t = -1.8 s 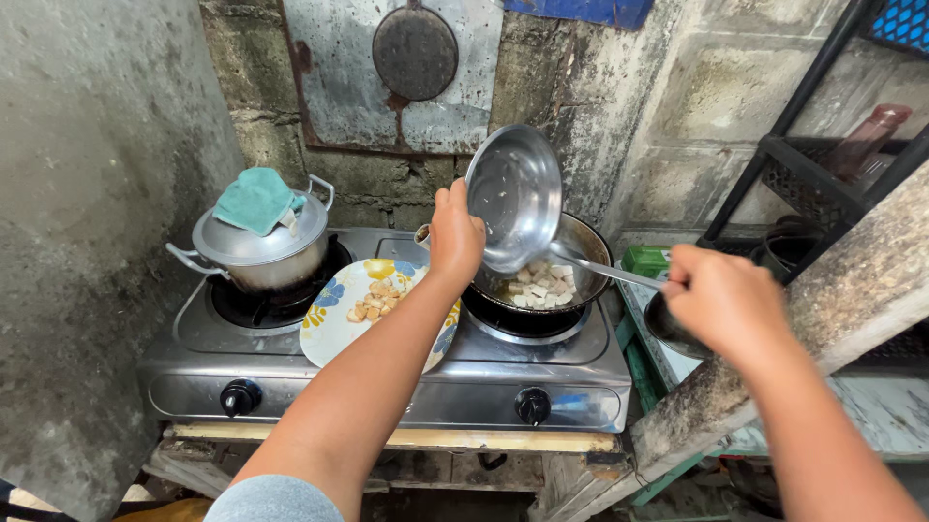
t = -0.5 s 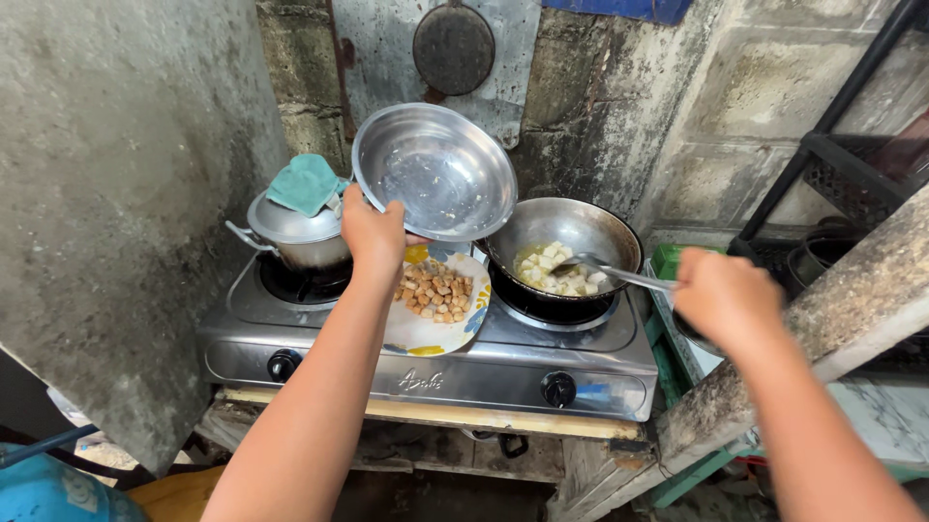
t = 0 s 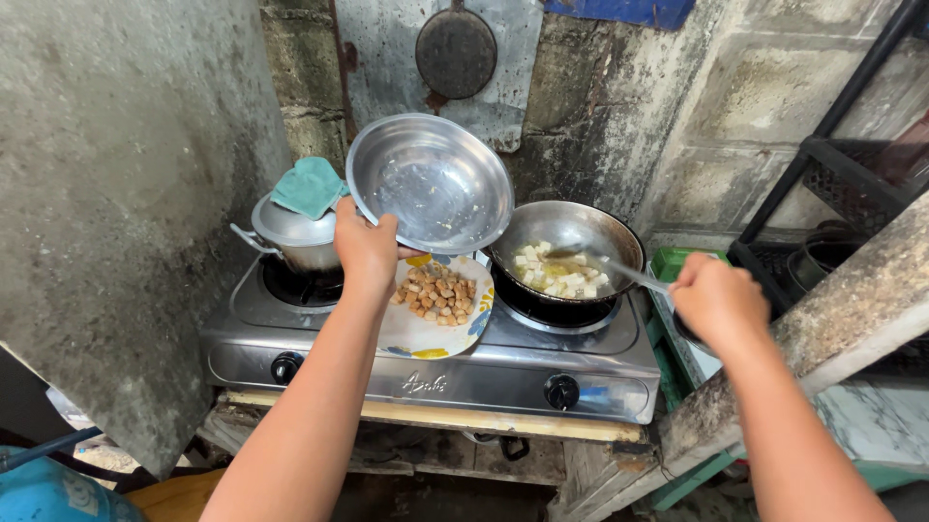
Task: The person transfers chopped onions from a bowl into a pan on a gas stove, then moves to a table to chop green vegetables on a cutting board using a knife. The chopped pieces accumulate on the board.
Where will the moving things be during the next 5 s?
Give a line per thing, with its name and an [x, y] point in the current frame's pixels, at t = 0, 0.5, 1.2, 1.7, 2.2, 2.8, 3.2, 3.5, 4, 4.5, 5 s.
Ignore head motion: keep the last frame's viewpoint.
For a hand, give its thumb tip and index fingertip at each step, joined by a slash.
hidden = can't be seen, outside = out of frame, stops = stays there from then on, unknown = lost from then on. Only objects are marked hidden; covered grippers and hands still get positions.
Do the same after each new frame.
stainless steel bowl: [430, 183] [430, 195] [428, 193] [448, 217] [456, 226] [586, 322] outside outside hidden hidden hidden
long metal cooking spoon: [610, 264] [645, 284] [617, 281] [634, 277] [621, 268] hidden hidden hidden hidden hidden hidden
left hand: [394, 216]/[376, 192] [393, 228]/[376, 207] [393, 229]/[379, 208] [409, 249]/[394, 227] [415, 258]/[406, 239] [521, 340]/[516, 316] [695, 492]/[690, 455] outside unknown
right hand: [676, 288]/[684, 287] [708, 305]/[715, 295] [682, 312]/[698, 319] [654, 323]/[665, 315] [643, 312]/[648, 292] [683, 414]/[709, 401] outside outside unknown

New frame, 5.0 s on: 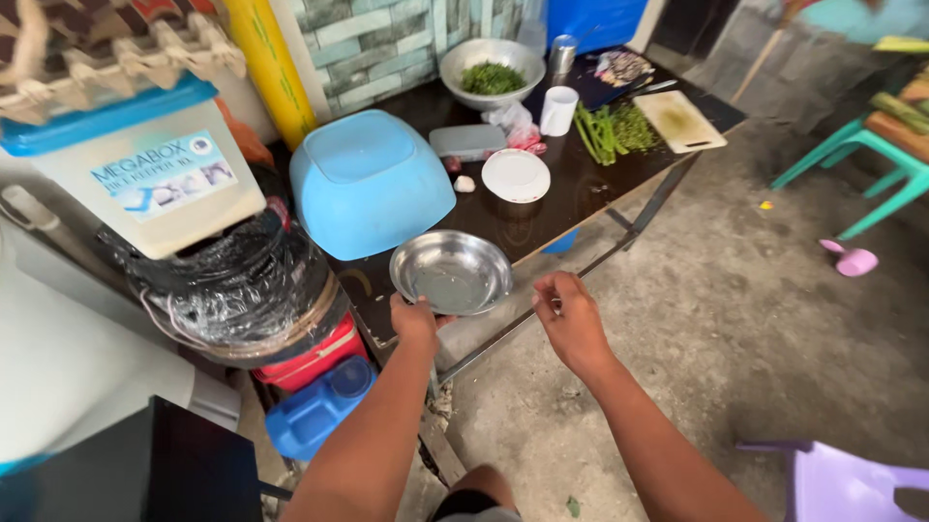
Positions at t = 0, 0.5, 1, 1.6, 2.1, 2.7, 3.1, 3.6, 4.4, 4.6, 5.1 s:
stainless steel bowl: [451, 273] [486, 194] stops
white plastic cutting board: [679, 120] [679, 120] [679, 120] [679, 120] [679, 120] [590, 114] [602, 123] [634, 86] stops
small light-handled knife: [658, 86] [658, 86] [658, 86] [658, 86] [658, 86] [595, 25] [605, 27] [634, 14] [631, 4] [623, 10] [588, 33]
small bunch of green stalks: [592, 136] [592, 136] [592, 136] [592, 136] [592, 136] [592, 136] [592, 136] [592, 136] [580, 67] [566, 72] [576, 86]
single long green stalk: hidden hidden hidden hidden hidden hidden hidden [567, 103] [591, 69] [587, 83] [615, 99]
left hand: [422, 296]/[413, 289] [446, 239]/[433, 231] [550, 146]/[544, 152] [551, 130]/[547, 125] [581, 90]/[579, 87] [612, 99]/[592, 85] [604, 94]/[597, 86] [551, 80]/[541, 74] [572, 44]/[562, 43] [565, 58]/[558, 61] [591, 78]/[583, 81]
right hand: [536, 297]/[542, 287] [556, 205]/[556, 201] [577, 155]/[581, 155] [608, 114]/[609, 111] [614, 75]/[613, 73] [585, 65]/[575, 64] [585, 67]/[582, 62] [615, 56]/[613, 52] [613, 44]/[610, 42] [606, 49]/[603, 48] [574, 69]/[566, 64]

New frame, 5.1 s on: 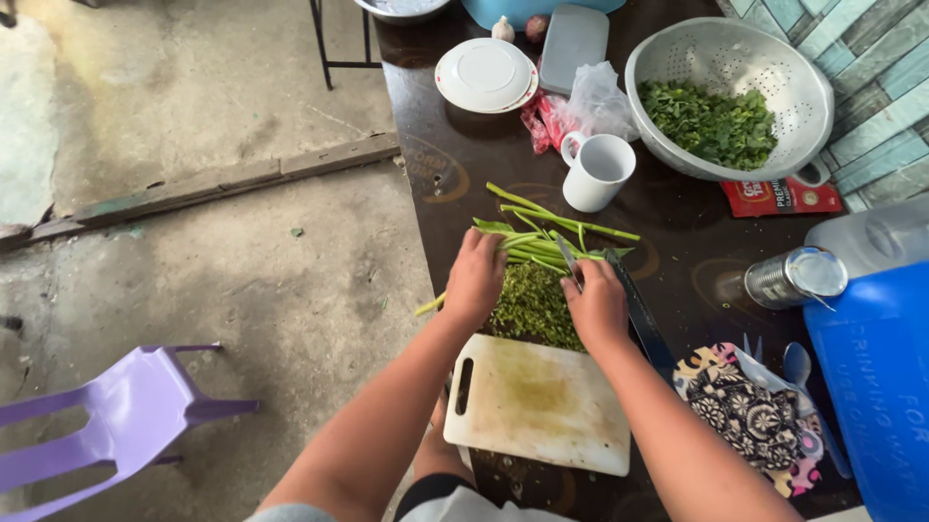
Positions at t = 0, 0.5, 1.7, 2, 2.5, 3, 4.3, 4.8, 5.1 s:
small light-handled knife: [570, 262] [553, 274] [614, 446] [620, 461] [622, 479] [605, 464] [601, 476] [598, 476] [593, 476]
small bunch of green stalks: [515, 246] [500, 265] [532, 413] [548, 418] stops
single long green stalk: [472, 283] [459, 323] [489, 401] [503, 394] [512, 391] stops
left hand: [503, 250]/[502, 237] [498, 280]/[490, 266] [530, 381]/[538, 366] [558, 405]/[560, 390] [575, 428]/[574, 413] [575, 426]/[572, 420] [571, 427]/[565, 423] stops
right hand: [565, 281]/[575, 271] [541, 279]/[557, 274] [605, 448]/[608, 409] [611, 442]/[608, 410] [614, 458]/[607, 426] [603, 451]/[591, 425] [607, 463]/[594, 441] stops

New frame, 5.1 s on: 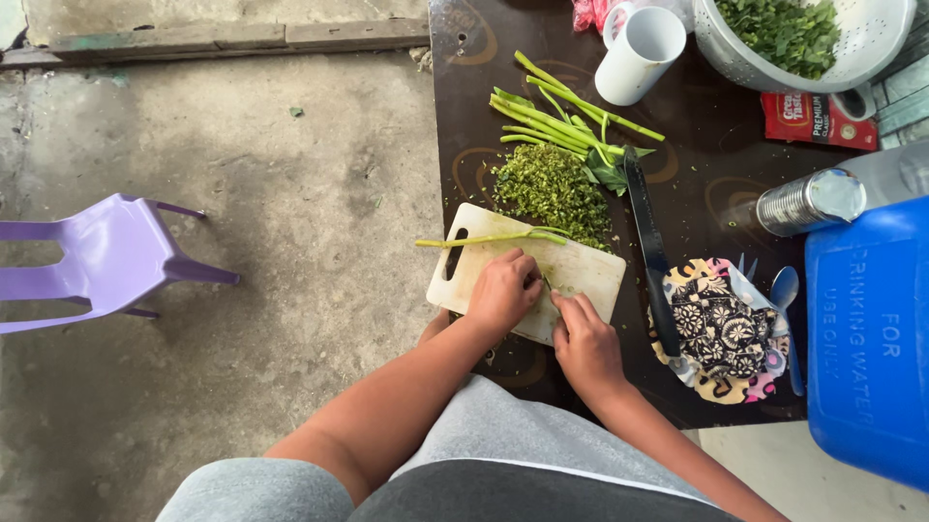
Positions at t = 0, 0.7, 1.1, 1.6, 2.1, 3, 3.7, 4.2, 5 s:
right hand: [564, 322]/[554, 296] [556, 317]/[548, 288] [562, 325]/[555, 298] [560, 311]/[550, 285] [556, 317]/[549, 291] [551, 319]/[544, 289] [556, 322]/[545, 295] [545, 313]/[538, 284] [561, 328]/[557, 305]

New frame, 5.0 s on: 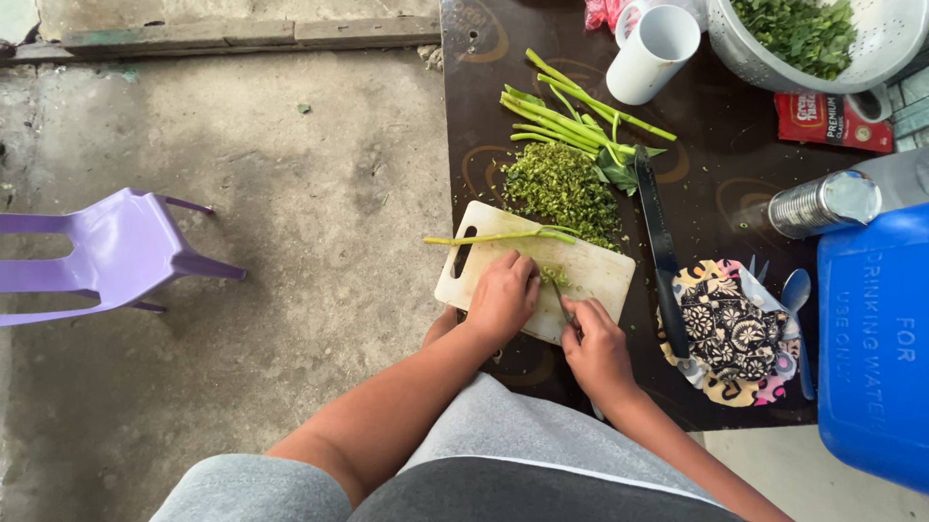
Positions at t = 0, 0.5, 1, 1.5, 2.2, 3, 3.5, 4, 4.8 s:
small light-handled knife: [563, 306] [566, 300] [544, 280] [548, 290] [544, 282] [540, 280] [544, 289] stops
right hand: [566, 326]/[563, 303] [570, 319]/[564, 296] [550, 311]/[544, 282] [556, 316]/[549, 293] [549, 309]/[543, 284] [548, 311]/[541, 286] [551, 313]/[544, 290] [560, 317]/[551, 295] [551, 318]/[543, 296]

